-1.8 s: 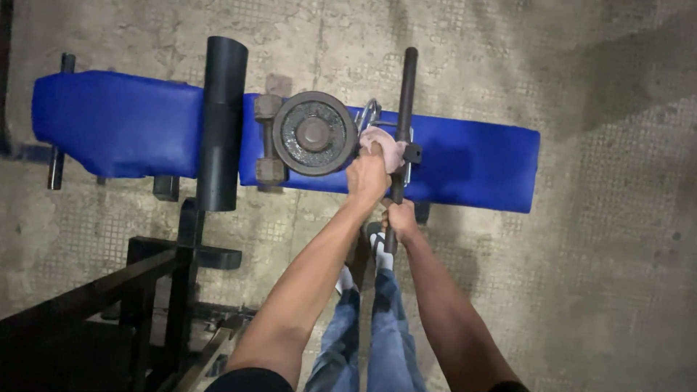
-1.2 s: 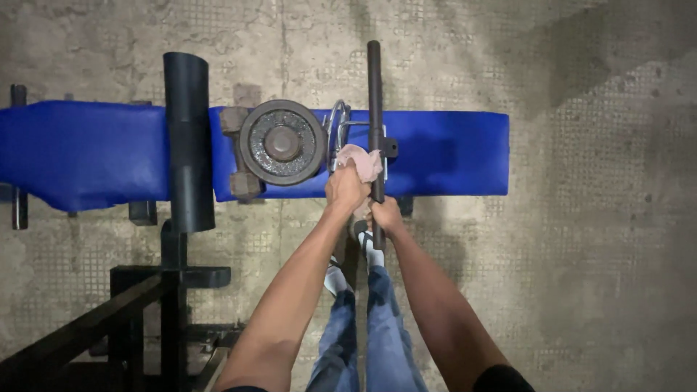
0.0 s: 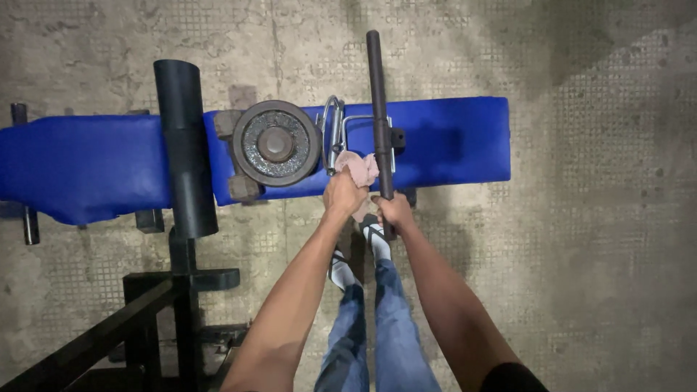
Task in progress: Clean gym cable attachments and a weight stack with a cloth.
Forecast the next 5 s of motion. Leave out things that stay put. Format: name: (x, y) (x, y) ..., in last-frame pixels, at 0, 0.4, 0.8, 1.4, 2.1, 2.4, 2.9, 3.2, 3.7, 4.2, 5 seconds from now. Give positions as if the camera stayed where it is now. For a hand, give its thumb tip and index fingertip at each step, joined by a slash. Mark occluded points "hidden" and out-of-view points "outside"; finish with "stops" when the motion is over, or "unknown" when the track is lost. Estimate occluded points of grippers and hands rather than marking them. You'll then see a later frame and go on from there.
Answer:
pink cleaning cloth: (358, 169) (365, 139) (362, 140) (359, 127) (358, 133) (361, 141) (377, 129) (381, 138) (498, 178) outside outside
black straight bar attachment: (382, 137) (386, 132) (387, 139) (393, 147) (375, 141) (373, 138) (380, 133) (376, 141) (376, 141) (376, 141) hidden
chrome rectangular cable handle: (368, 145) (368, 145) (370, 149) (360, 136) (348, 121) (349, 124) (360, 115) (350, 132) (350, 132) (350, 132) hidden
left hand: (365, 183)/(355, 168) (364, 160)/(358, 137) (356, 146)/(350, 127) (341, 126)/(334, 107) (347, 128)/(337, 112) (350, 136)/(342, 123) (366, 145)/(360, 119) (385, 147)/(372, 117) (503, 153)/(515, 147) outside outside
right hand: (374, 198)/(378, 204) (378, 196)/(383, 203) (377, 184)/(391, 190) (383, 184)/(393, 189) (362, 184)/(379, 180) (361, 185)/(378, 176) (368, 190)/(382, 182) (391, 197)/(398, 199) (548, 171)/(515, 158) outside outside

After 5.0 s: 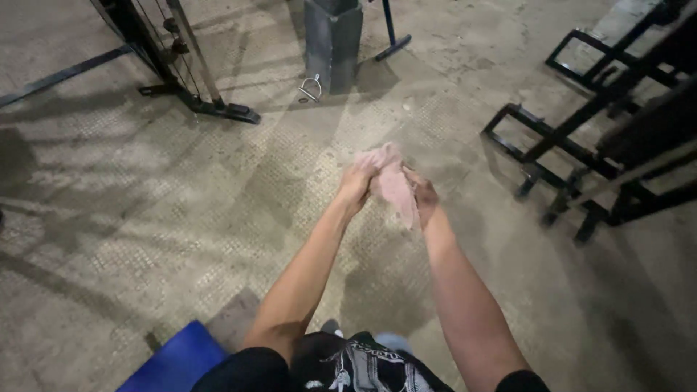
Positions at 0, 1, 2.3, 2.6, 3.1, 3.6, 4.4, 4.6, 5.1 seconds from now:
pink cleaning cloth: (390, 180) (348, 29) (311, 38) (314, 56) (317, 48) (321, 28) (322, 32) (324, 40) (316, 19)
chrome D-shaped stirrup handle: (311, 88) (311, 88) (344, 115) (344, 105) (345, 92) (336, 78) (342, 77) (337, 85) (339, 83)
left hand: (378, 169)/(381, 156) (338, 18)/(341, 19) (303, 33)/(308, 34) (308, 50)/(310, 51) (314, 45)/(316, 47) (322, 26)/(322, 27) (325, 31)/(329, 28) (326, 36)/(329, 35) (318, 16)/(322, 23)
right hand: (404, 168)/(387, 166) (350, 23)/(345, 25) (332, 70)/(331, 73) (332, 61)/(331, 65) (334, 54)/(335, 60) (317, 31)/(315, 37) (326, 38)/(323, 41) stops

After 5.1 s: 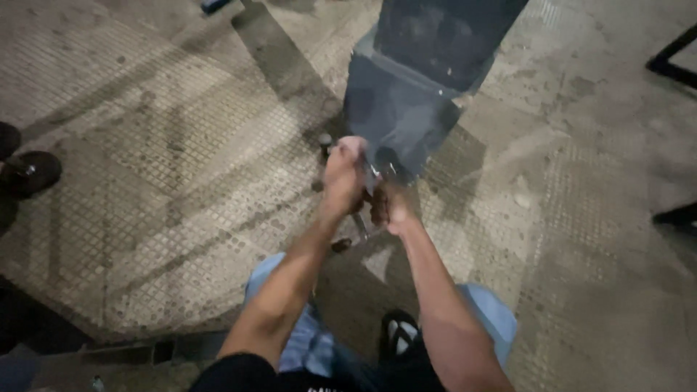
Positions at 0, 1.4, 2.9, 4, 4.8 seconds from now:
pink cleaning cloth: (351, 152) (301, 189) (349, 187) (341, 182) (322, 170)
chrome D-shaped stirrup handle: (368, 196) (357, 196) (369, 168) (360, 197) (358, 206)
left hand: (358, 145)/(368, 154) (312, 174)/(326, 166) (360, 192)/(358, 203) (351, 154)/(360, 162) (311, 147)/(337, 141)
right hand: (380, 182)/(390, 202) (387, 170)/(391, 194) (408, 156)/(401, 185) (380, 178)/(361, 198) (378, 183)/(381, 198)

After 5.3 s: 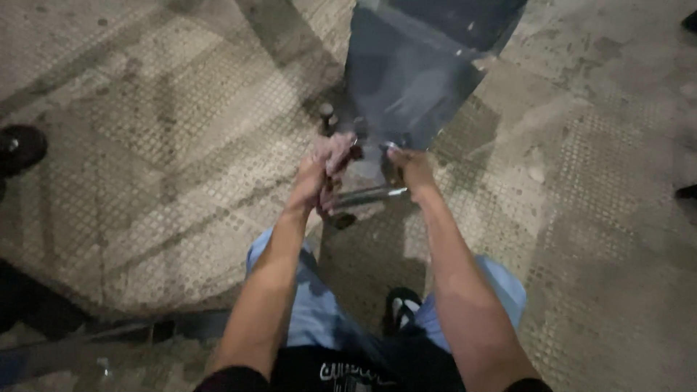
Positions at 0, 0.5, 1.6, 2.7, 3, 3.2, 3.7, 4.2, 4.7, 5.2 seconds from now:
pink cleaning cloth: (332, 160) (318, 169) (366, 190) (328, 236) (318, 245) (326, 249) (305, 158) (389, 149) (388, 159) (385, 148)
chrome D-shaped stirrup handle: (365, 173) (361, 165) (372, 150) (365, 175) (364, 176) (359, 178) (371, 175) (351, 175) (367, 169) (364, 161)
left hand: (326, 145)/(340, 154) (328, 165)/(320, 157) (372, 170)/(374, 179) (348, 238)/(345, 216) (343, 225)/(337, 211) (333, 216)/(326, 208) (302, 173)/(293, 177) (383, 151)/(386, 150) (380, 159)/(375, 156) (381, 152)/(378, 138)
right hand: (392, 150)/(393, 165) (393, 152)/(390, 163) (404, 150)/(402, 163) (403, 168)/(404, 181) (404, 170)/(403, 182) (397, 171)/(394, 183) (411, 160)/(408, 172) (402, 158)/(387, 159) (396, 165)/(385, 175) (391, 157)/(381, 168)

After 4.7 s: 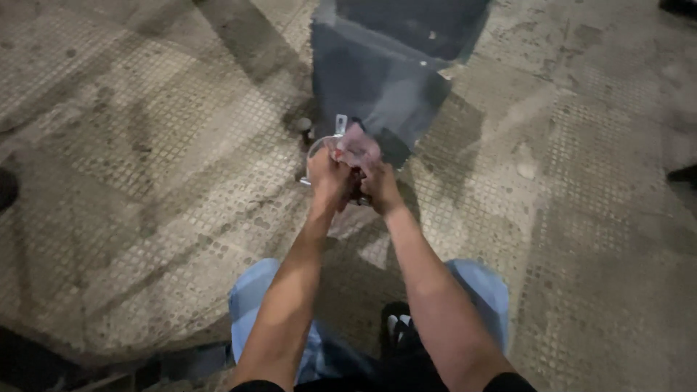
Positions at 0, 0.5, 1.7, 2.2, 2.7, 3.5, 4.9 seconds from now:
pink cleaning cloth: (357, 152) (353, 142) (354, 173) (348, 156) (346, 155) (342, 168) (327, 159)
chrome D-shaped stirrup handle: (338, 163) (335, 156) (352, 180) (357, 173) (345, 172) (338, 170) (351, 173)
left hand: (350, 152)/(345, 151) (349, 146)/(346, 132) (355, 177)/(362, 165) (352, 159)/(363, 167) (345, 152)/(351, 148) (326, 143)/(342, 137) (320, 144)/(327, 140)
right hand: (365, 158)/(356, 168) (361, 151)/(352, 162) (375, 166)/(365, 168) (372, 161)/(371, 169) (366, 163)/(362, 169) (369, 157)/(365, 169) (353, 170)/(354, 179)

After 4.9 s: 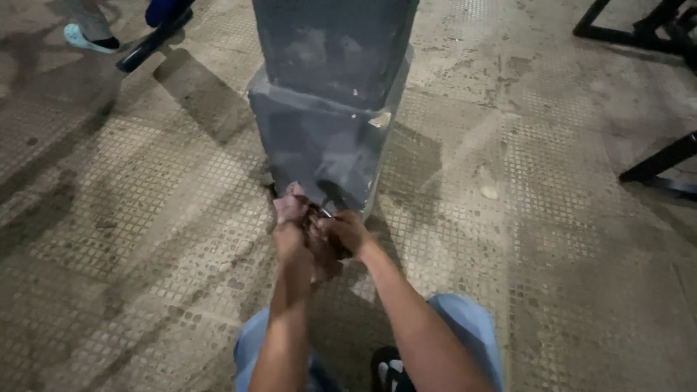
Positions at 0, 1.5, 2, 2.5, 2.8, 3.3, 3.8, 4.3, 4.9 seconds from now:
pink cleaning cloth: (298, 216) (310, 207) (297, 206) (311, 203) (307, 199) (307, 201) (345, 184) (407, 172) (540, 188)
chrome D-shaped stirrup handle: (321, 226) (329, 219) (318, 216) (328, 218) (326, 214) (327, 215) (366, 193) (425, 206) (648, 175)
left hand: (290, 202)/(297, 197) (299, 220)/(298, 204) (290, 203)/(299, 199) (314, 201)/(313, 194) (301, 193)/(308, 188) (312, 191)/(313, 194) (349, 195)/(336, 184) (416, 176)/(419, 192) (543, 199)/(524, 203)
right hand: (323, 223)/(325, 231) (328, 214)/(324, 225) (318, 210)/(316, 220) (332, 207)/(326, 212) (332, 207)/(326, 214) (325, 215)/(323, 225) (360, 184)/(343, 181) (428, 213)/(424, 226) (675, 180)/(628, 213)

